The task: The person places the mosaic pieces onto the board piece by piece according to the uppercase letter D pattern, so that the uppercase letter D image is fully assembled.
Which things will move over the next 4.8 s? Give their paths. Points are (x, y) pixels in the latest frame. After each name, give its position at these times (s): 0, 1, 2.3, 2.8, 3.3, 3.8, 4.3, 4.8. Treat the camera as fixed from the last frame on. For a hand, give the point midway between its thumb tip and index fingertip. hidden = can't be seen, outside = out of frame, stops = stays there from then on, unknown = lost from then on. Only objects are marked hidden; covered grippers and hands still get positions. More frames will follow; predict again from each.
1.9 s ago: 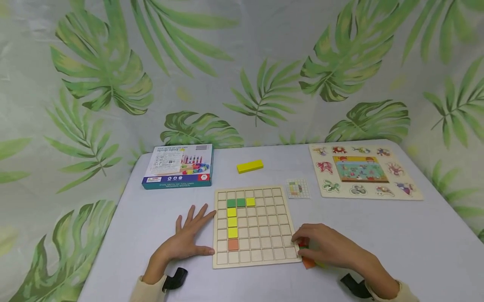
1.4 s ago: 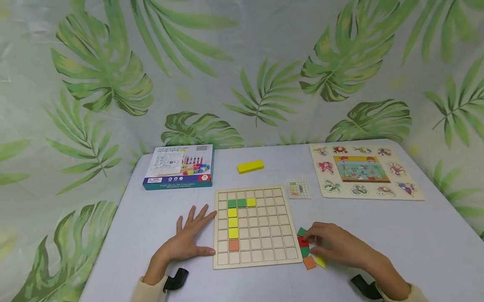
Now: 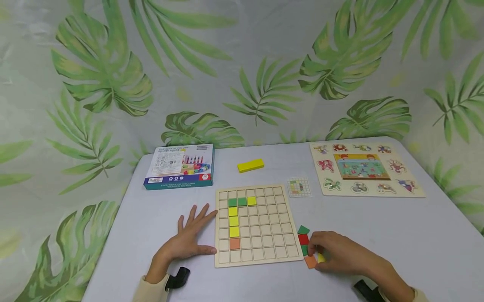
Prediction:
orange square tile: (311, 262) (289, 245) (246, 240) stops
right hand: (314, 262) (290, 246) (250, 239) (248, 240) (247, 241) (247, 240) (248, 239) (267, 241)

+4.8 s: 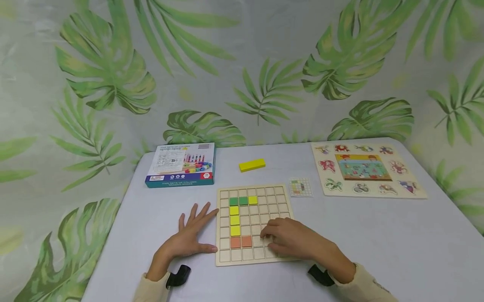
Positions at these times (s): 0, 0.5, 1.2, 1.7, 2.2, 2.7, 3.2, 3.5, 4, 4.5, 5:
yellow quarter-circle tile: hidden hidden (326, 257) (328, 255) (324, 252) (315, 245) (295, 242) (278, 238) (260, 238) stops
right hand: (268, 240) (305, 249) (322, 260) (322, 259) (321, 257) (313, 247) (294, 244) (281, 236) (263, 233) (261, 234) (258, 239)

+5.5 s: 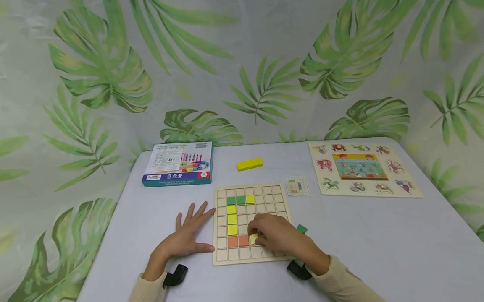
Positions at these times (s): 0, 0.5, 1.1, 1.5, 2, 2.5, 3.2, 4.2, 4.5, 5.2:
right hand: (255, 239) (257, 239) (257, 239) (259, 237) (283, 229) (297, 234) (304, 250) (304, 246) (304, 243) (304, 239)

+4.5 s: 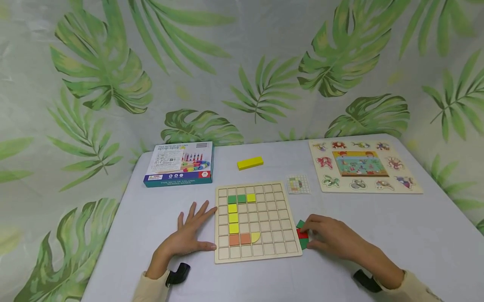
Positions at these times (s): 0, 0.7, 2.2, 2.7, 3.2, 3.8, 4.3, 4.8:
green quarter-circle tile: (301, 224) (300, 222) (294, 221) (272, 223) (264, 225) stops
right hand: (305, 240) (305, 236) (296, 219) (274, 221) (266, 222) (267, 227) (275, 227) (303, 244)

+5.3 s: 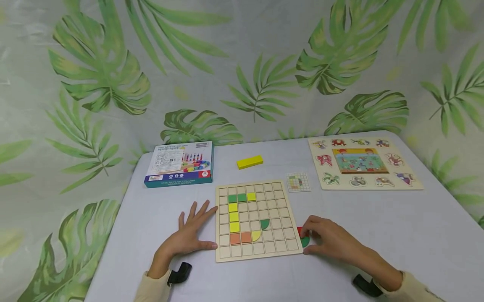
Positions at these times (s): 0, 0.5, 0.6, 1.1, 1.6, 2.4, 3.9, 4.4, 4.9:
red square tile: (301, 231) (301, 222) (302, 220) (302, 219) (301, 218) (303, 218) (264, 214) stops
green quarter-circle tile: (305, 242) (304, 232) stops
right hand: (305, 244) (307, 233) (306, 233) (304, 233) (304, 233) (304, 221) (267, 215) stops

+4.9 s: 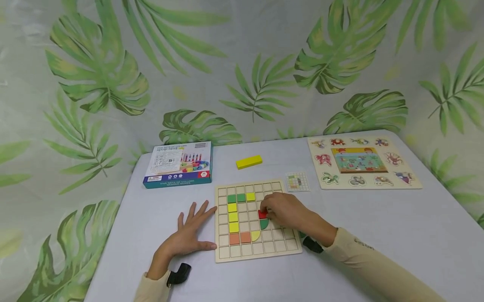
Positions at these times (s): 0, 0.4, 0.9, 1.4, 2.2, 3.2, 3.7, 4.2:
green quarter-circle tile: (303, 232) (303, 232) (304, 232) (304, 231) (302, 223) (274, 203) (261, 204) (261, 205)
right hand: (267, 214) (268, 215) (293, 226) (302, 233) (302, 224) (275, 202) (260, 200) (261, 203)

